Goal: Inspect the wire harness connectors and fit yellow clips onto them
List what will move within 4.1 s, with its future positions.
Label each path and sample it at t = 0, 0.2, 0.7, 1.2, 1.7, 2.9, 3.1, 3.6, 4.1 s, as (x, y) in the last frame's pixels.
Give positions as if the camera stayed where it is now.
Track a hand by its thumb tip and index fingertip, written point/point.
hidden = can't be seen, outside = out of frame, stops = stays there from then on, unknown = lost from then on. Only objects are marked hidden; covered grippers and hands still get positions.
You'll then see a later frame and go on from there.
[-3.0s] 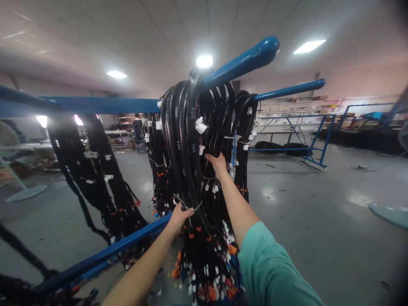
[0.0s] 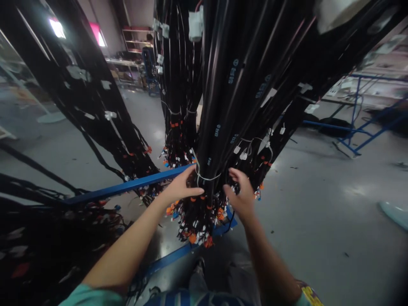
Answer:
black wire harness bundle: (214, 140) (216, 138) (219, 129) (214, 126) (217, 125) (216, 121) (216, 123) (221, 118) (219, 120)
left hand: (203, 187)/(202, 166) (212, 180)/(208, 163) (223, 173)/(211, 158) (223, 159)/(208, 149) (207, 173)/(210, 152) (199, 161)/(207, 151) (201, 162)/(209, 150) (211, 153)/(214, 140) (215, 169)/(208, 141)
right hand: (229, 184)/(230, 170) (214, 184)/(210, 166) (205, 183)/(212, 165) (197, 185)/(205, 167) (207, 172)/(211, 155) (222, 153)/(222, 144) (222, 153)/(221, 144) (204, 172)/(225, 149) (215, 156)/(222, 138)

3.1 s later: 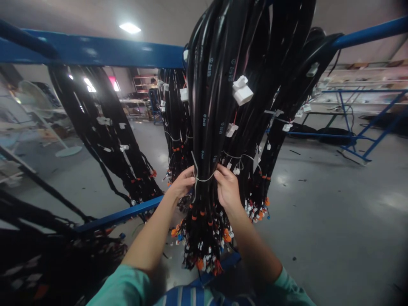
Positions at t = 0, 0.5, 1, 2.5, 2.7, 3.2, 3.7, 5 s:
left hand: (197, 180)/(204, 170) (204, 172)/(207, 161) (209, 186)/(204, 162) (209, 165)/(207, 151) (208, 165)/(207, 150) (209, 153)/(206, 146) (205, 147)/(205, 136) (178, 146)/(181, 141)
right hand: (213, 171)/(213, 164) (201, 189)/(218, 168) (208, 174)/(213, 159) (216, 152)/(217, 146) (216, 146)/(217, 138) (200, 166)/(211, 149) (207, 159)/(211, 144) (232, 195)/(231, 190)

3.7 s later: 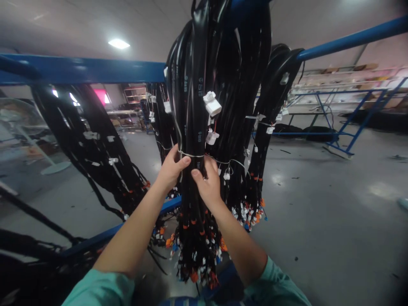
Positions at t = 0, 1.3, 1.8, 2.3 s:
black wire harness bundle: (194, 153) (204, 152) stops
left hand: (190, 157)/(192, 145) (165, 157)/(168, 152) (156, 203)/(157, 202) (159, 265)/(159, 259)
right hand: (193, 168)/(197, 153) (224, 200)/(223, 196) unknown

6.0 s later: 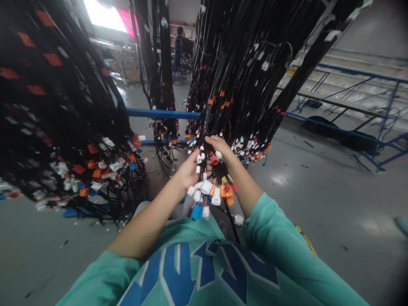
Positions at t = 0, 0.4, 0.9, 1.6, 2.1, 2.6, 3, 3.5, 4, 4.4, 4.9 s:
black wire harness bundle: (218, 110) (218, 110) (215, 110) (215, 111) (206, 108) (205, 108) (211, 110) (210, 109) (210, 110) (204, 113) (207, 115)
left hand: (201, 150)/(215, 158) (197, 157)/(195, 156) (211, 159)/(209, 156) (202, 168)/(200, 165) (191, 166)/(190, 162) (192, 164)/(188, 159) (201, 165)/(198, 159) (194, 171)/(194, 167) (180, 174)/(193, 173) (182, 170)/(186, 169) (179, 173)/(186, 176)

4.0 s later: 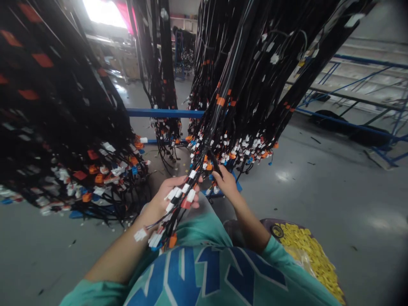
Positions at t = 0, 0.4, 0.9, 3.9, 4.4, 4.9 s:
black wire harness bundle: (217, 110) (210, 114) (213, 116) (223, 123) stops
left hand: (185, 183)/(199, 181) (187, 176)/(191, 175) (184, 181)/(191, 183) (208, 186)/(205, 188) (200, 191)/(204, 189) (205, 194)/(208, 189)
right hand: (213, 174)/(212, 170) (205, 181)/(202, 176) (196, 179)/(198, 183) unknown

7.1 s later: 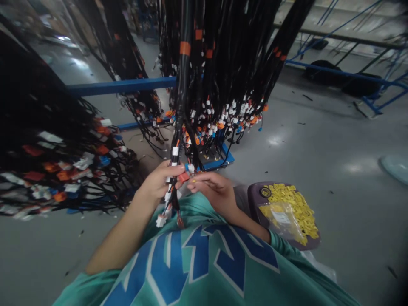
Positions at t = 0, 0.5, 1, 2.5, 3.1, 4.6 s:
black wire harness bundle: (183, 85) (182, 83) (180, 85) (179, 84) (175, 83) (170, 94)
small yellow clip: (193, 182) (190, 176) (185, 178) hidden hidden hidden
left hand: (186, 171)/(183, 174) (188, 162)/(184, 170) unknown
right hand: (194, 184)/(191, 183) (195, 178)/(188, 179) (191, 178)/(185, 180) (192, 178)/(195, 175) (163, 165)/(163, 158) (161, 168)/(167, 166)

